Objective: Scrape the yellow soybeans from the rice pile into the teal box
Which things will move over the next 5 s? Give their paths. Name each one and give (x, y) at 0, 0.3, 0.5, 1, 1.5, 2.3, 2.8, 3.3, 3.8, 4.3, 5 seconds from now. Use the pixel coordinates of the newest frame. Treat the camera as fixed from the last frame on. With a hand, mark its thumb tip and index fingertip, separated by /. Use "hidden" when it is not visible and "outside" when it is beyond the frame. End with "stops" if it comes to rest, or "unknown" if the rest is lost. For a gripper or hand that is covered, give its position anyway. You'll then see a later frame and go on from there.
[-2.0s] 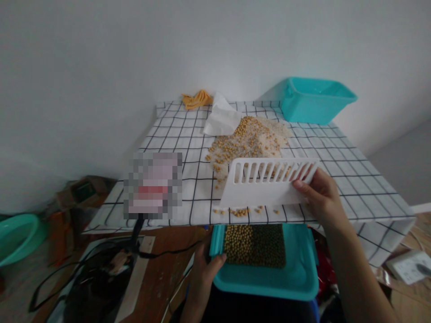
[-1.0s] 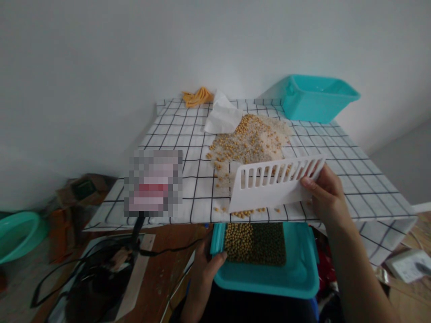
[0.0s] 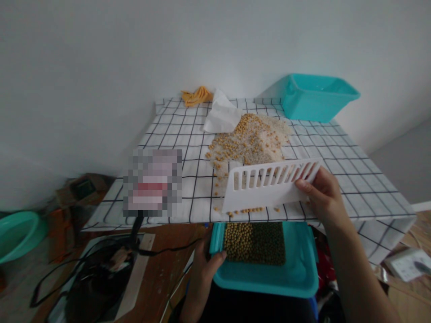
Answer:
white slotted plastic scraper: (269, 186) (271, 187) (267, 188) (270, 173) (264, 180) (278, 164) (272, 168) (270, 171) (269, 174) (268, 175) (262, 187)
right hand: (296, 181)/(294, 176) (297, 182)/(295, 176) (293, 183)/(291, 179) (294, 177)/(294, 174) (288, 181)/(286, 178) (301, 170)/(302, 166) (296, 173)/(297, 172) (294, 175)/(294, 173) (293, 178)/(294, 176) (295, 178)/(295, 175) (289, 185)/(288, 180)

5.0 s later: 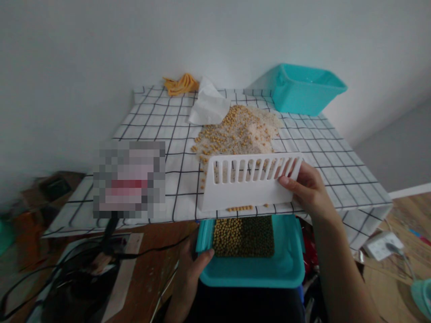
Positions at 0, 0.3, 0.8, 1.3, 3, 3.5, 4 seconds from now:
white slotted plastic scraper: (251, 181) (250, 181) (249, 186) (318, 153) (313, 166) (276, 141) (259, 132)
right hand: (278, 179)/(277, 174) (278, 180)/(278, 176) (280, 182)/(278, 179) (342, 170)/(345, 162) (331, 176)/(333, 173) (294, 141)/(293, 139) (280, 135)/(279, 133)

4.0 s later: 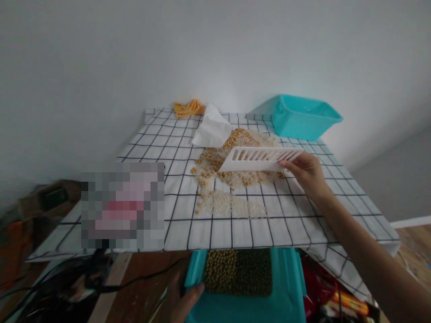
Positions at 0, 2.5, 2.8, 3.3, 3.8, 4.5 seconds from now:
white slotted plastic scraper: (259, 159) (302, 196) (293, 196) (305, 185) (290, 206) (277, 223)
right hand: (279, 163)/(278, 161) (311, 213)/(309, 218) (301, 212)/(302, 222) (317, 213)/(315, 220) (315, 226)/(310, 222) (301, 234)/(299, 236)

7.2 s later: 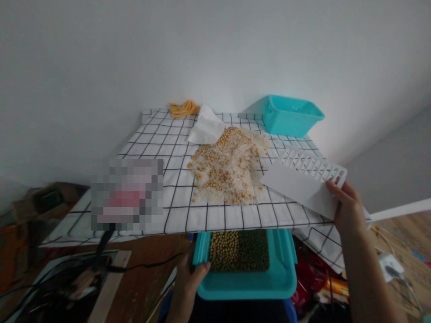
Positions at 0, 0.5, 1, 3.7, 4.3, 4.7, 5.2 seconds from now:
white slotted plastic scraper: (304, 182) (305, 187) (305, 191) hidden hidden (299, 197) (301, 190)
teal box containing beans: (245, 264) (245, 264) (245, 264) (246, 260) (236, 288) (231, 285) (225, 282)
left hand: (206, 256)/(206, 244) (205, 256)/(207, 244) (207, 255)/(207, 246) (209, 269)/(208, 259) (182, 320)/(183, 289) unknown

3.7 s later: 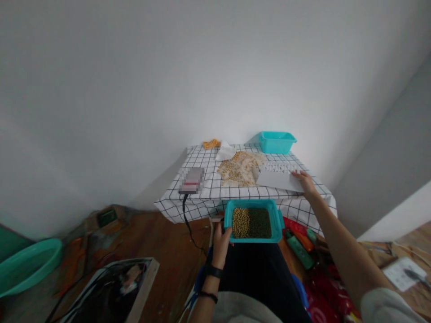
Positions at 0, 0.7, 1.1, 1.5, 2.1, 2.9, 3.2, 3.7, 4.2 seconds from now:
white slotted plastic scraper: hidden hidden (282, 183) (279, 176) (263, 169) (262, 178) (261, 179) (260, 176) (245, 179)
teal box containing beans: (253, 222) (246, 227) (243, 224) (240, 220) (243, 220) (243, 219) (244, 219) (242, 219) (228, 217)
pile of rice and yellow soybeans: (240, 169) (240, 169) (240, 169) (240, 169) (240, 169) (236, 163) (236, 161) (235, 156) (235, 156)
left hand: (231, 225)/(230, 223) (219, 235)/(218, 230) unknown

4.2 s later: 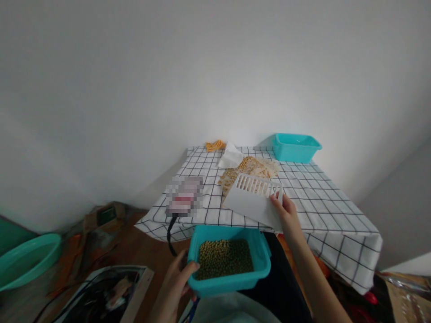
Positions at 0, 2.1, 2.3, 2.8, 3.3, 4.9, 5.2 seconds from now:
white slotted plastic scraper: (255, 200) (280, 191) (279, 194) (277, 198) (278, 197) (276, 201) (275, 202)
teal box containing beans: (228, 259) hidden (245, 263) (255, 266) stops
right hand: (271, 198)/(269, 201) (298, 191)/(294, 187) (296, 193)/(293, 190) (294, 195)/(291, 193) stops

